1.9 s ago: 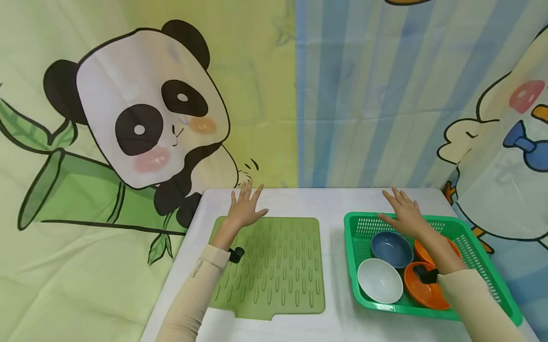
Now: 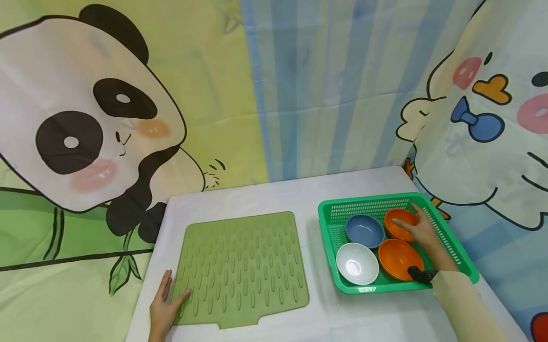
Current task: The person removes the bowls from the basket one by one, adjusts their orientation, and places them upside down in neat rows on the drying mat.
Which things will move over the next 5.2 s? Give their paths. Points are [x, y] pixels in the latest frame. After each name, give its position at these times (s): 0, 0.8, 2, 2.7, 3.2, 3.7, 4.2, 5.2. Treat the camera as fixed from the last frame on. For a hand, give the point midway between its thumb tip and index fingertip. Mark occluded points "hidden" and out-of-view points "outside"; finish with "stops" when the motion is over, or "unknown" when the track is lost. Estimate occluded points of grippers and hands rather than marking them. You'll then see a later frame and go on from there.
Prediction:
small orange bowl: [402, 225] [400, 223] [400, 222] [388, 203] [335, 205] [303, 215] [295, 224] [291, 224]
left hand: [175, 282] [183, 285] [185, 286] [184, 286] [200, 253] [272, 225] [290, 228] [284, 224]
right hand: [404, 211] [398, 221] [398, 221] [384, 199] [334, 200] [305, 212] [299, 220] [298, 222]

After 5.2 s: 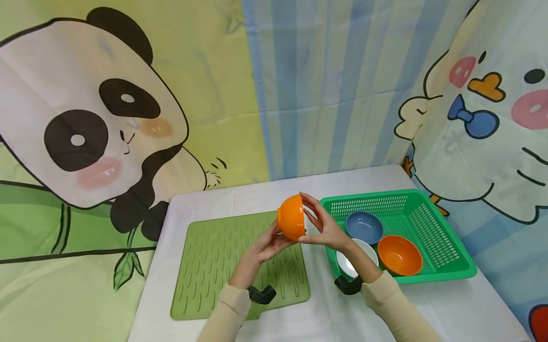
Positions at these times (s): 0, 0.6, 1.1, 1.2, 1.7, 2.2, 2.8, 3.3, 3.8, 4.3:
small orange bowl: [292, 219] [283, 223] [279, 232] [279, 232] [275, 228] [238, 219] [215, 233] [214, 239] stops
left hand: [285, 220] [269, 219] [267, 224] [267, 224] [260, 220] [226, 225] [205, 236] [203, 240] stops
right hand: [299, 217] [285, 223] [280, 230] [280, 231] [276, 226] [239, 220] [216, 233] [215, 237] stops

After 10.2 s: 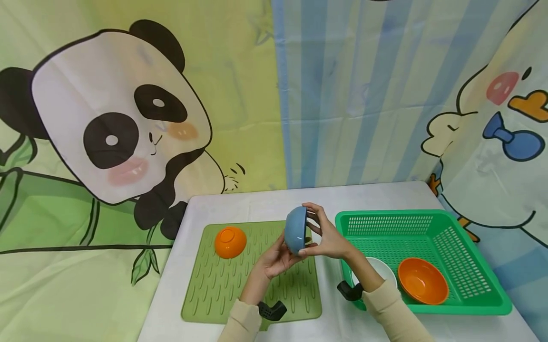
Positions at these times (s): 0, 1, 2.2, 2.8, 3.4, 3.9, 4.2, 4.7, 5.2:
blue bowl: [296, 230] [296, 232] [281, 228] [275, 237] stops
left hand: [294, 233] [282, 231] [268, 221] [264, 229] [267, 231] [267, 231] [265, 231] [242, 255] [198, 298]
right hand: [299, 228] [299, 228] [281, 229] [276, 238] [278, 241] [277, 241] [278, 241] [303, 230] [370, 256]

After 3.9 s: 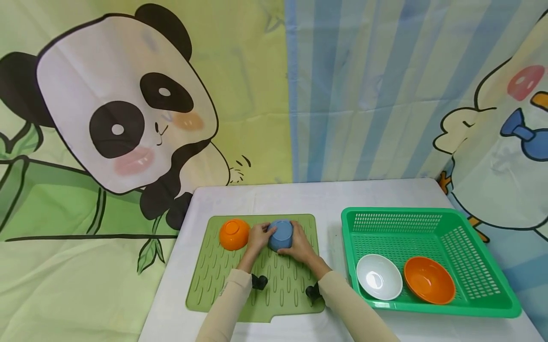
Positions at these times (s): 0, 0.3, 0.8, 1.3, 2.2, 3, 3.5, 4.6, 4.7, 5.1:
white bowl: [379, 276] [379, 276] [379, 276] [379, 276] [374, 273] [372, 236] [326, 221] [308, 229] stops
left hand: [271, 226] [270, 226] [246, 249] [202, 289] [205, 297] [206, 298] [206, 298] [288, 235] [294, 231] [300, 231]
right hand: [282, 236] [282, 236] [308, 226] [376, 254] [364, 274] [365, 232] [327, 219] [312, 229] stops

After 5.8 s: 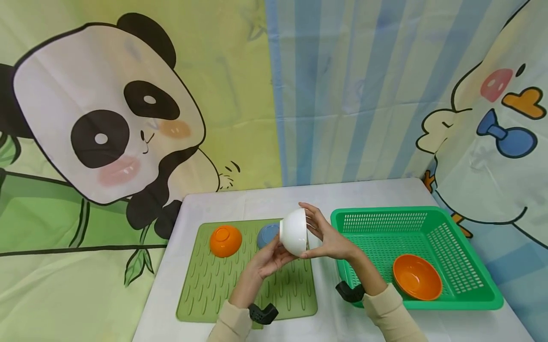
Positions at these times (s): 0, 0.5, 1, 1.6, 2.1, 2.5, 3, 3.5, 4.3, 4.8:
white bowl: [294, 232] [287, 235] [282, 240] [270, 242] [225, 267] [214, 284] [212, 287] [213, 288] stops
left hand: [287, 234] [275, 233] [271, 233] [257, 233] [212, 259] [200, 279] [198, 284] [201, 284] [197, 282] [196, 286]
right hand: [299, 230] [290, 234] [283, 238] [269, 242] [227, 266] [214, 284] [213, 288] [214, 288] [215, 283] [270, 255]

